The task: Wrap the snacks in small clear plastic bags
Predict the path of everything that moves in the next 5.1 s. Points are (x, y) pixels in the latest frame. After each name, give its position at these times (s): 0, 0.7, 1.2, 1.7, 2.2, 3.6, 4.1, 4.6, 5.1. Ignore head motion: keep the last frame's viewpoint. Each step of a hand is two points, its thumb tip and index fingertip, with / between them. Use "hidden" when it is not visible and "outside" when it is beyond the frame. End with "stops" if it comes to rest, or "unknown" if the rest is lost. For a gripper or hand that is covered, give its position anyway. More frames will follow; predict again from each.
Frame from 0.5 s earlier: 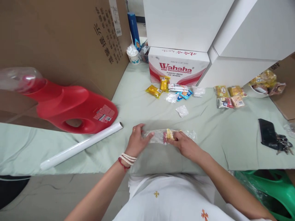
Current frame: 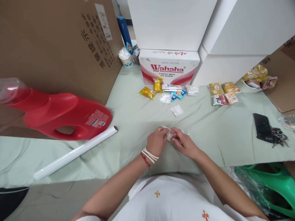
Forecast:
yellow and red snack packets: (170, 134) (168, 133) (175, 135) (206, 87) (204, 88) stops
clear plastic bag: (170, 134) (168, 133) (175, 134) (206, 87) (204, 88) stops
clear plastic bag: (177, 110) (177, 110) (177, 110) (177, 110) (177, 110) (174, 123) (170, 125) (185, 122) (181, 125)
left hand: (166, 133)/(170, 133) (168, 133)/(165, 125) (174, 145)/(176, 131) (139, 153)/(140, 148) (140, 154)/(141, 153) (169, 127)/(167, 129) (168, 126)/(166, 129) (162, 121)/(162, 123) (165, 124)/(165, 124)
right hand: (174, 139)/(169, 131) (174, 133)/(170, 134) (180, 134)/(177, 131) (205, 84)/(208, 84) (182, 108)/(184, 110) (173, 135)/(172, 133) (173, 127)/(174, 127) (208, 129)/(213, 130) (171, 128)/(168, 128)

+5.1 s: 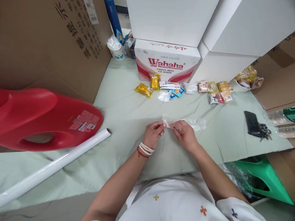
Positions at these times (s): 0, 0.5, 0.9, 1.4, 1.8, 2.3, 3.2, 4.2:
clear plastic bag: (183, 124) (171, 127) (171, 127) (174, 128) (172, 126) (172, 125) (173, 118) (174, 118)
left hand: (168, 124)/(166, 124) (166, 123)/(165, 124) (167, 124)/(166, 126) (165, 126)/(163, 128) (157, 118)/(155, 121) (165, 122)/(165, 129) (167, 129)/(163, 127) (168, 127)/(165, 129)
right hand: (173, 128)/(170, 128) (172, 129)/(172, 131) (171, 129)/(171, 130) (175, 123)/(176, 124) (182, 120)/(184, 122) (181, 116)/(182, 118) (173, 123)/(173, 123) (179, 125)/(183, 128)

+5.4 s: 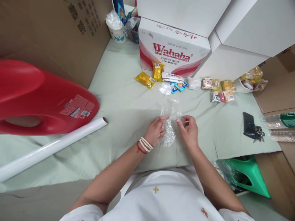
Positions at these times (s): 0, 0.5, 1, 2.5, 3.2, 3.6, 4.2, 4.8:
clear plastic bag: (170, 123) (167, 124) (165, 121) (167, 129) (169, 136) (168, 132) (167, 134) (167, 134)
left hand: (166, 115)/(170, 118) (154, 110)/(161, 117) (151, 108)/(154, 117) (146, 114)/(150, 116) (158, 139)/(154, 119) (156, 137)/(152, 117) (154, 135)/(151, 117) (153, 134)/(151, 118)
right hand: (178, 120)/(181, 119) (177, 121)/(178, 124) (182, 123)/(184, 125) (191, 126)/(188, 123) (203, 125)/(204, 129) (182, 111)/(180, 105) (180, 85)/(173, 82) (180, 95)/(172, 89)

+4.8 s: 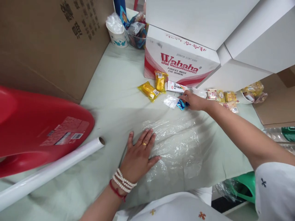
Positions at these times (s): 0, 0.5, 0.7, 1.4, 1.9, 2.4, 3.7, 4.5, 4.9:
clear plastic bag: (173, 149) (173, 149) (173, 149) (173, 149) (173, 149) (173, 149) (166, 153) (167, 138) (166, 135)
blue snack packets: (183, 104) (184, 107) (184, 108) (183, 110) (188, 107) (183, 109) (172, 147) stops
left hand: (160, 155)/(157, 136) (159, 154)/(157, 136) (159, 154)/(157, 136) (158, 155)/(157, 137) (157, 155)/(157, 138) (158, 156)/(157, 137) (144, 189)/(156, 167) (148, 154)/(145, 161) (140, 150)/(145, 139)
right hand: (185, 107)/(177, 100) (191, 106)/(180, 99) (191, 104)/(180, 100) (190, 114)/(178, 104) (192, 114)/(192, 107) (183, 117)/(186, 110) (197, 176)/(194, 177) (191, 144)/(188, 143) (184, 127)/(181, 123)

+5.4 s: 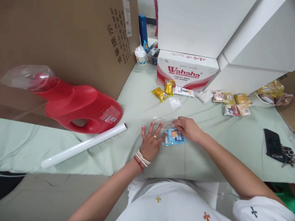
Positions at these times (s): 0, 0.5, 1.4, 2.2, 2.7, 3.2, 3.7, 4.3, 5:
clear plastic bag: (171, 132) (172, 137) (179, 136) (171, 138) (182, 136) (243, 122) (238, 122) stops
blue snack packets: (175, 137) (171, 138) (175, 137) (171, 140) (182, 137) (243, 122) (238, 122) stops
clear plastic bag: (175, 102) (175, 102) (175, 102) (175, 102) (175, 102) (175, 102) (175, 102) (176, 121) (179, 129)
left hand: (155, 140)/(168, 135) (161, 136)/(158, 121) (169, 136)/(172, 138) (172, 136)/(171, 135) (178, 137)/(176, 134) (146, 147)/(141, 146) (145, 156)/(142, 153) (170, 127)/(168, 128) (174, 130)/(172, 132)
right hand: (175, 127)/(172, 129) (177, 144)/(167, 144) (174, 149)/(168, 148) (178, 137)/(174, 138) (186, 141)/(182, 136) (248, 117)/(247, 119) (196, 99)/(193, 97) (173, 124)/(174, 121) (178, 131)/(179, 130)

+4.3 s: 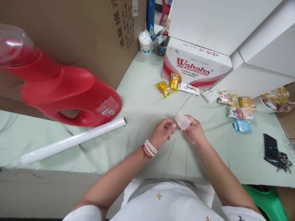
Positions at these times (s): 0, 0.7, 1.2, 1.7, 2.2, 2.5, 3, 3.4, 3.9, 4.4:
clear plastic bag: (183, 120) (184, 129) (181, 130) (178, 122) (182, 133) (178, 125) (185, 132) (178, 120) (175, 133) (177, 126)
left hand: (176, 126)/(172, 127) (179, 129)/(176, 131) (177, 126)/(174, 130) (174, 125)/(173, 126) (175, 126)/(175, 126) (170, 121)/(168, 123) (178, 131)/(175, 136) (168, 117)/(165, 120) (167, 130)/(170, 125) (162, 112)/(161, 115)
right hand: (179, 123)/(180, 120) (183, 131)/(184, 130) (185, 129)/(184, 127) (196, 129)/(193, 128) (182, 129)/(179, 128) (189, 122)/(188, 122) (185, 133)/(184, 125) (192, 149)/(192, 150) (183, 128)/(174, 130) (188, 128)/(190, 129)

